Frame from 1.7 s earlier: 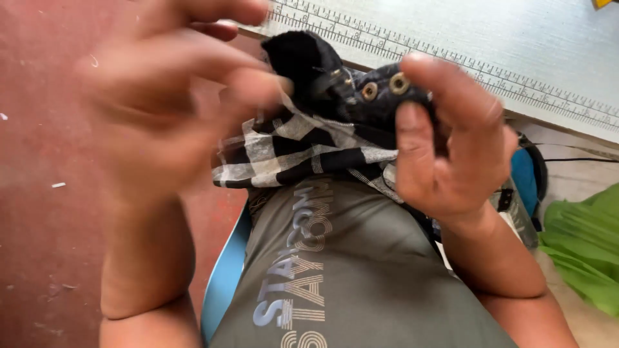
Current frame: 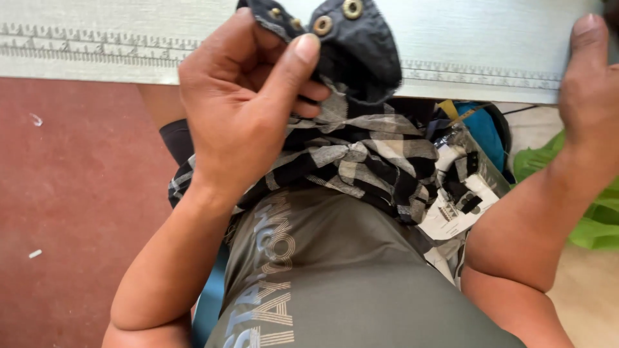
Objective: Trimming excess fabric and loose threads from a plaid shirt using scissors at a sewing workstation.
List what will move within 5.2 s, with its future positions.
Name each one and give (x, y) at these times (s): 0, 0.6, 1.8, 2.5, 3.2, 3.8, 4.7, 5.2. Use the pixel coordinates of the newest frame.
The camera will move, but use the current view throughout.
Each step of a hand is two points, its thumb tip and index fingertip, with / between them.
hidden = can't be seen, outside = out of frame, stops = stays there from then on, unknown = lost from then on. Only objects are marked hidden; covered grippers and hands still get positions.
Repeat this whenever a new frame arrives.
black and white plaid shirt: (334, 150) (347, 159) (319, 94) (333, 64) (347, 29) outside outside outside
black-handled tailor scissors: hidden outside (439, 38) (451, 31) outside outside outside outside
left hand: (312, 42)/(307, 56) (333, 38)/(305, 65) outside outside unknown
right hand: (596, 27)/(584, 93) (596, 16)/outside (458, 53)/outside (469, 3)/outside outside (498, 7)/outside outside outside

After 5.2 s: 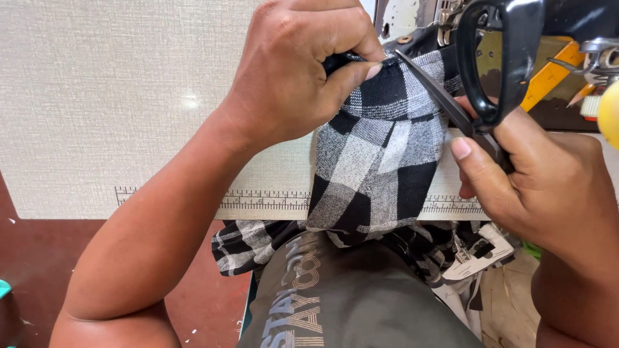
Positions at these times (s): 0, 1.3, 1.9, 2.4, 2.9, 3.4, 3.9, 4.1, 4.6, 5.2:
black and white plaid shirt: (377, 159) (377, 164) (391, 161) (389, 177) (387, 190) (394, 183) (389, 181) (389, 172) (382, 179) (353, 194)
black-handled tailor scissors: (476, 121) (459, 105) (488, 172) (501, 183) (460, 135) (477, 166) (457, 136) (485, 167) (488, 159) (573, 245)
left hand: (373, 58)/(363, 72) (404, 36)/(362, 81) (393, 50)/(372, 80) unknown
right hand: (462, 142)/(462, 99) (443, 123)/(479, 150) (474, 184)/(483, 136) (475, 186)/(488, 147) (442, 150)/(450, 141) (458, 173)/(463, 128) (442, 151)/(444, 110) (462, 172)/(468, 130) (463, 168)/(474, 125) (533, 248)/(551, 198)

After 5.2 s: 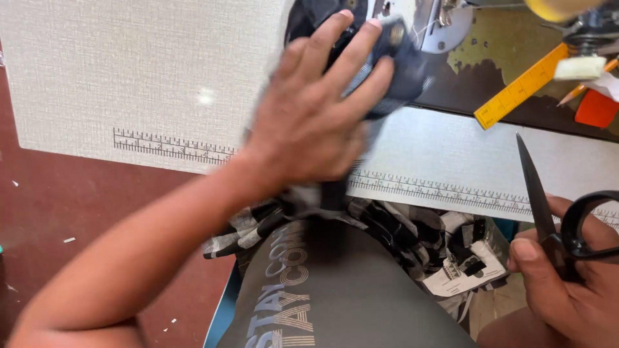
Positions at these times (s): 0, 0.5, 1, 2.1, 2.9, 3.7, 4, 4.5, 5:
black and white plaid shirt: (343, 164) (346, 176) (304, 151) (344, 196) (328, 159) (388, 134) stops
black-handled tailor scissors: (558, 242) (541, 211) (508, 205) (555, 241) (540, 215) (476, 112) (471, 113) (490, 118) (474, 115)
left hand: (365, 121)/(383, 63) (377, 123)/(372, 77) (390, 91)/(415, 50) (426, 76)/(417, 78) (395, 83)/(385, 55) (406, 88)/(382, 118) (404, 86)/(379, 116) (395, 89)/(361, 115) (396, 88)/(366, 117)
right hand: (518, 242)/(541, 195) (499, 222)/(510, 215) (480, 219)/(502, 187) (515, 233)/(523, 199) (503, 211)/(505, 173) (470, 116)/(499, 155) (464, 114)/(494, 147) (470, 112)/(476, 109) (463, 113)/(496, 148)

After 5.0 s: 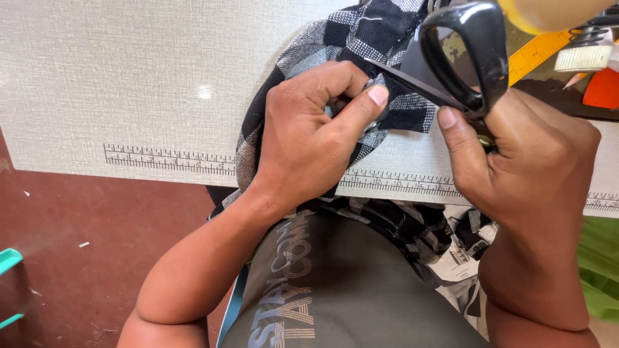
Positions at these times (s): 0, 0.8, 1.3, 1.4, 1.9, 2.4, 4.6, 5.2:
black and white plaid shirt: (372, 135) (389, 128) (394, 122) (391, 125) (385, 128) (385, 125) (268, 271) (237, 325)
black-handled tailor scissors: (469, 108) (481, 123) (471, 132) (483, 143) (501, 154) (464, 138) (566, 98) (566, 98)
left hand: (380, 90)/(351, 122) (381, 111)/(358, 137) (377, 119)/(360, 140) (376, 122)/(360, 142) (364, 130)/(336, 154) (365, 129)/(335, 150) (181, 256)/(179, 274) (197, 335)/(165, 316)
right hand: (458, 106)/(493, 142) (470, 123)/(486, 130) (459, 129)/(476, 149) (467, 141)/(483, 151) (475, 145)/(486, 136) (450, 132)/(472, 157) (500, 151)/(540, 120) (251, 286)/(236, 274)

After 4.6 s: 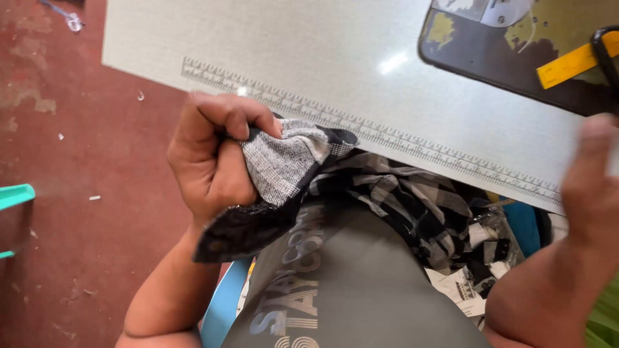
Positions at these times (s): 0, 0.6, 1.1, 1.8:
black and white plaid shirt: (314, 169) (274, 210) (274, 207) (367, 154)
left hand: (241, 136)/(244, 137) (238, 207)/(215, 182) (224, 210)/(197, 185) (411, 39)/(405, 54)
right hand: (543, 131)/(590, 95) (300, 169)/(290, 156) (360, 123)/(316, 167) (435, 94)/(456, 36)

